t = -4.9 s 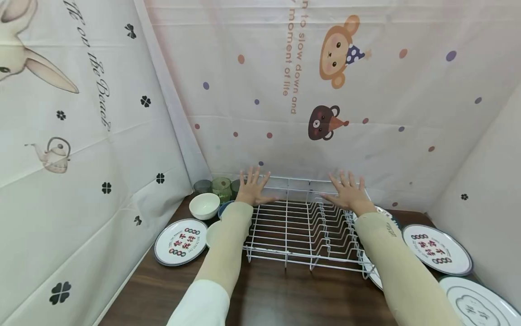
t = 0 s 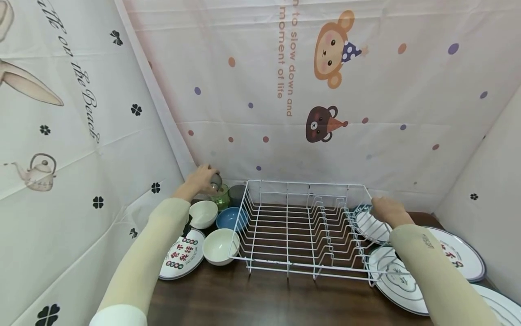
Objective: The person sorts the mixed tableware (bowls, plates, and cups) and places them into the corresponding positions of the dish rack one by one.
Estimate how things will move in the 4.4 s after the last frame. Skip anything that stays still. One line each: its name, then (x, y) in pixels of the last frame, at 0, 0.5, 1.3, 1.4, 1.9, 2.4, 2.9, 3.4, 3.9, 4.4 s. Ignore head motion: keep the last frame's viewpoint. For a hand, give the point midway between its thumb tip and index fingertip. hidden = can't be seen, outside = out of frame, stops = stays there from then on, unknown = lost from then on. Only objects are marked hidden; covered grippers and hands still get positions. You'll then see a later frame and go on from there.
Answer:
small gray glass cup: (214, 183) (250, 177) (286, 178) (286, 179) (292, 177) (300, 179) (300, 185) (300, 192) (299, 197) (297, 197)
left hand: (218, 183) (249, 177) (280, 181) (281, 180) (277, 172) (245, 192) (243, 199) (245, 197) (245, 195) (247, 189)
right hand: (380, 211) (356, 191) (298, 169) (298, 169) (304, 167) (310, 169) (308, 175) (301, 186) (300, 194) (299, 195)

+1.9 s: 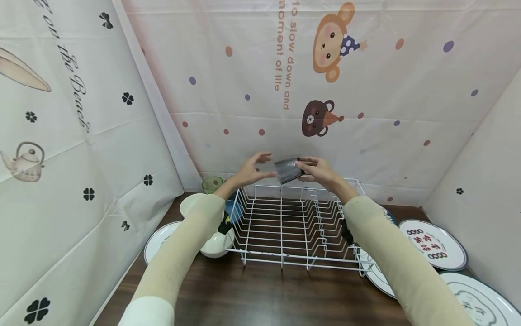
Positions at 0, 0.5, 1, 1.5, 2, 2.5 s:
small gray glass cup: (287, 170) (295, 173) (295, 178) (295, 185) (294, 191) (291, 191)
left hand: (273, 165) (240, 185) (238, 192) (240, 190) (240, 188) (242, 182)
right hand: (300, 161) (305, 163) (303, 169) (296, 180) (295, 188) (294, 189)

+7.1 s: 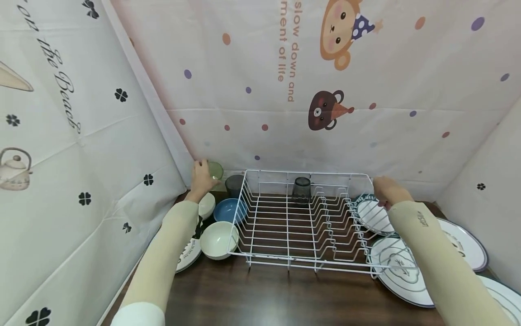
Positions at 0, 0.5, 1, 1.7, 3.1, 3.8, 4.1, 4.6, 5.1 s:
green glass cup: (213, 173) (224, 166) (250, 166) (276, 173) (289, 177) (284, 178) (279, 183) (278, 190) (276, 190)
left hand: (214, 171) (227, 163) (247, 166) (269, 176) (251, 183) (243, 193) stops

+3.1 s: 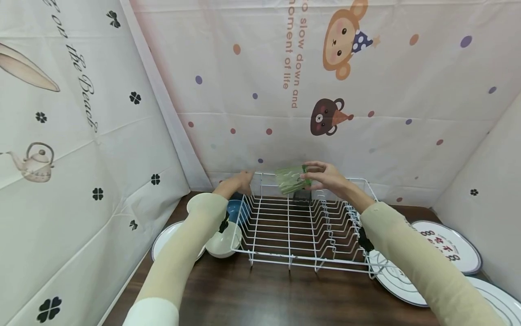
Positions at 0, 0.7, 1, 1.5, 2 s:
green glass cup: (291, 179) (286, 180) (281, 185) (280, 192) (278, 192)
left hand: (254, 185) (246, 194) stops
right hand: (305, 170) (291, 172) (285, 179) (282, 187) (279, 187)

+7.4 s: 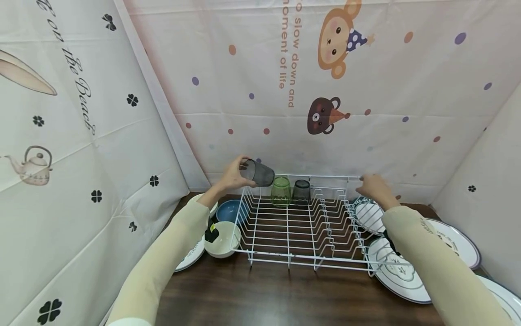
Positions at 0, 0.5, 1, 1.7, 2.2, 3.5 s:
large gray glass cup: (259, 172) (282, 180) (288, 179) (290, 180) (286, 189) (261, 199)
left hand: (255, 171) (276, 179) (280, 179) (264, 176) (246, 194) (245, 195)
right hand: (363, 186) (310, 170) (301, 175) (303, 175) (296, 181) (257, 194)

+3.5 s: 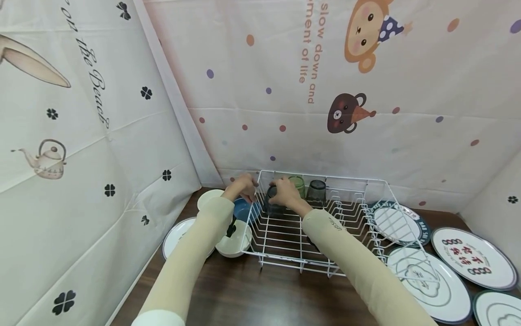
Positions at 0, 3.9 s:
small white bowl: (208, 200) (222, 197)
left hand: (258, 194) (224, 189)

